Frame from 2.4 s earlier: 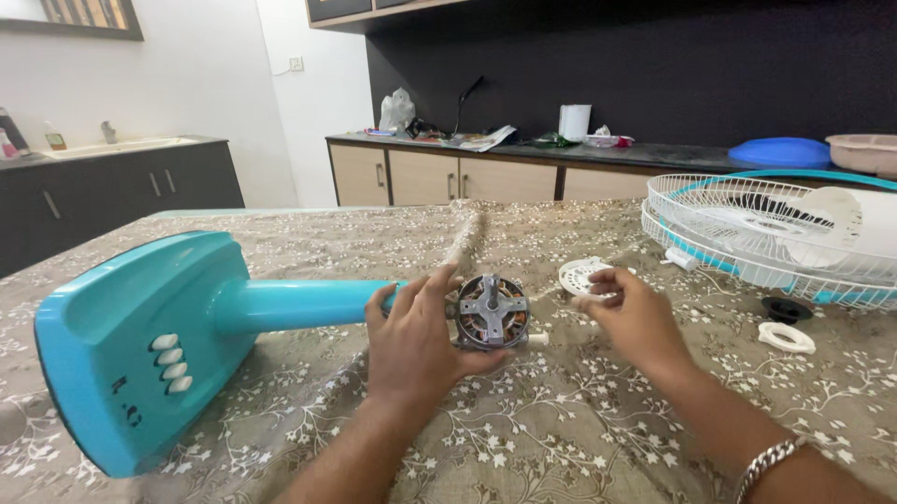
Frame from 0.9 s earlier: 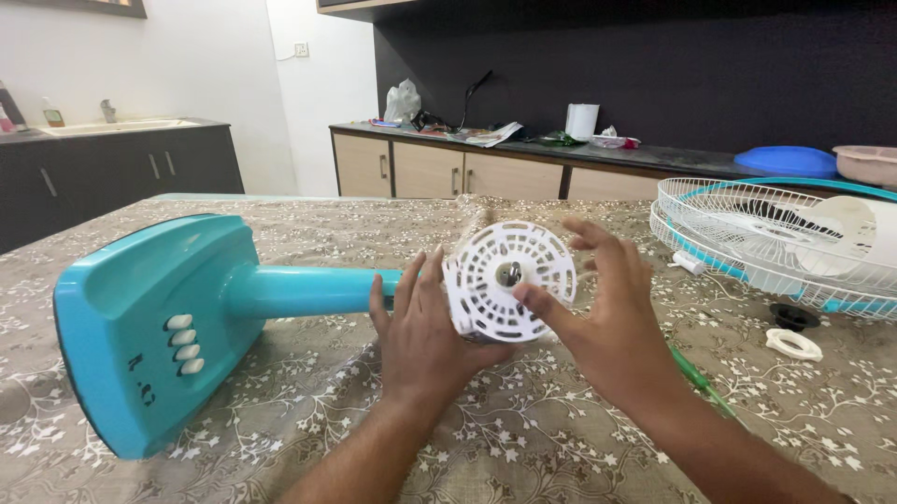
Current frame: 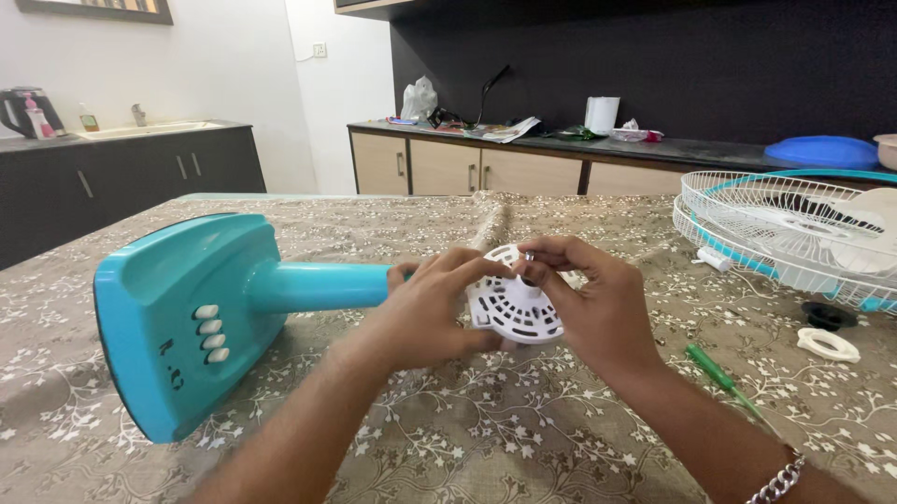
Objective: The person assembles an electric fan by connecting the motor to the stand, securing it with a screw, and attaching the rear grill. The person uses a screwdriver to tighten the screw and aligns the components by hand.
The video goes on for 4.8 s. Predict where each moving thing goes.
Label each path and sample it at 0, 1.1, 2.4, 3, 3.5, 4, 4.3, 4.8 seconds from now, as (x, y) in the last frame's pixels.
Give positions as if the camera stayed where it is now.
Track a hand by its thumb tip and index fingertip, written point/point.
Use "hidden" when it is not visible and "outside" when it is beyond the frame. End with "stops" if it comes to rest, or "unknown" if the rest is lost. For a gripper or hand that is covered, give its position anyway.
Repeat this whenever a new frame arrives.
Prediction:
white round slotted motor cover: (519, 297) (521, 297) (533, 287) (543, 289) stops
left hand: (505, 357)/(510, 273) (534, 322)/(509, 276) (540, 281)/(527, 270) (555, 285)/(530, 273) (558, 280)/(531, 266) (552, 282)/(530, 269) (555, 283)/(533, 272) (559, 288)/(530, 272)
right hand: (533, 272)/(524, 250) (533, 273)/(526, 252) (513, 345)/(541, 255) (526, 345)/(559, 263) (529, 345)/(557, 264) (526, 343)/(572, 269) (530, 347)/(574, 273) (524, 349)/(571, 282)

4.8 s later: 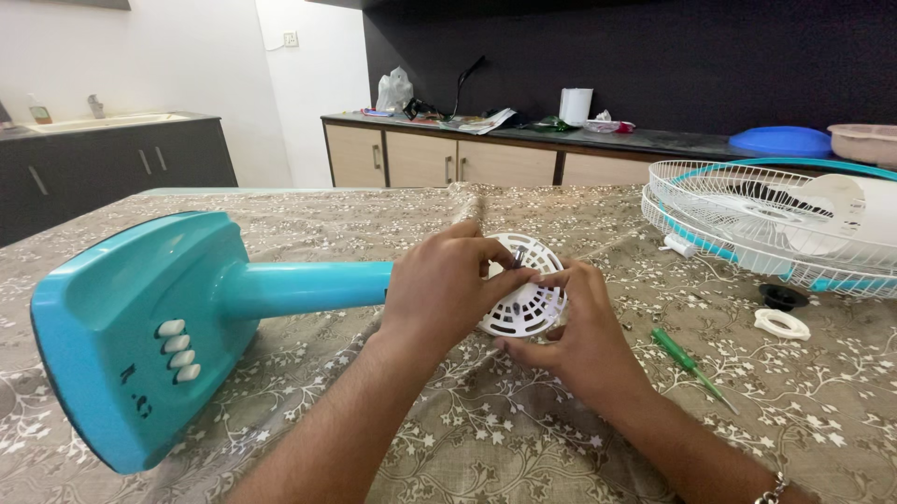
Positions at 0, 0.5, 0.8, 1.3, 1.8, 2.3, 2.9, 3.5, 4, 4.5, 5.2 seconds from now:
small metal screw: hidden hidden hidden hidden hidden hidden (545, 239) (551, 244) (552, 258) (550, 257) (544, 263)
right hand: (498, 343)/(544, 275) (495, 346)/(550, 267) (499, 346)/(544, 268) (501, 344)/(550, 276) (600, 317)/(622, 316) (623, 328)/(633, 328) (556, 245)/(549, 239) (559, 248)/(558, 247) (562, 266)/(558, 263) stops

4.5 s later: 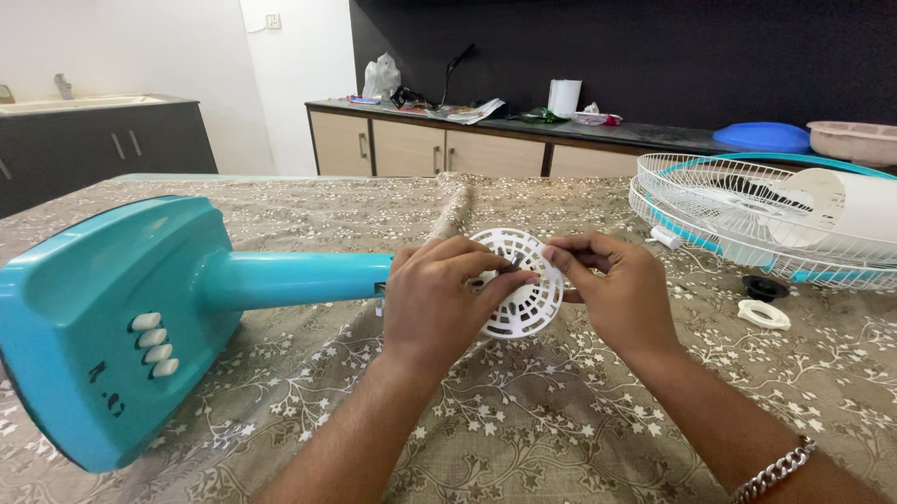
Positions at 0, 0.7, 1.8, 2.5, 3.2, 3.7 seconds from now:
small metal screw: (544, 248) (537, 254) (535, 240) (507, 256) hidden hidden
right hand: (554, 255)/(549, 251) (553, 258)/(548, 250) (549, 248)/(543, 236) (522, 258)/(515, 249) (574, 231)/(567, 231) (564, 268)/(545, 269)

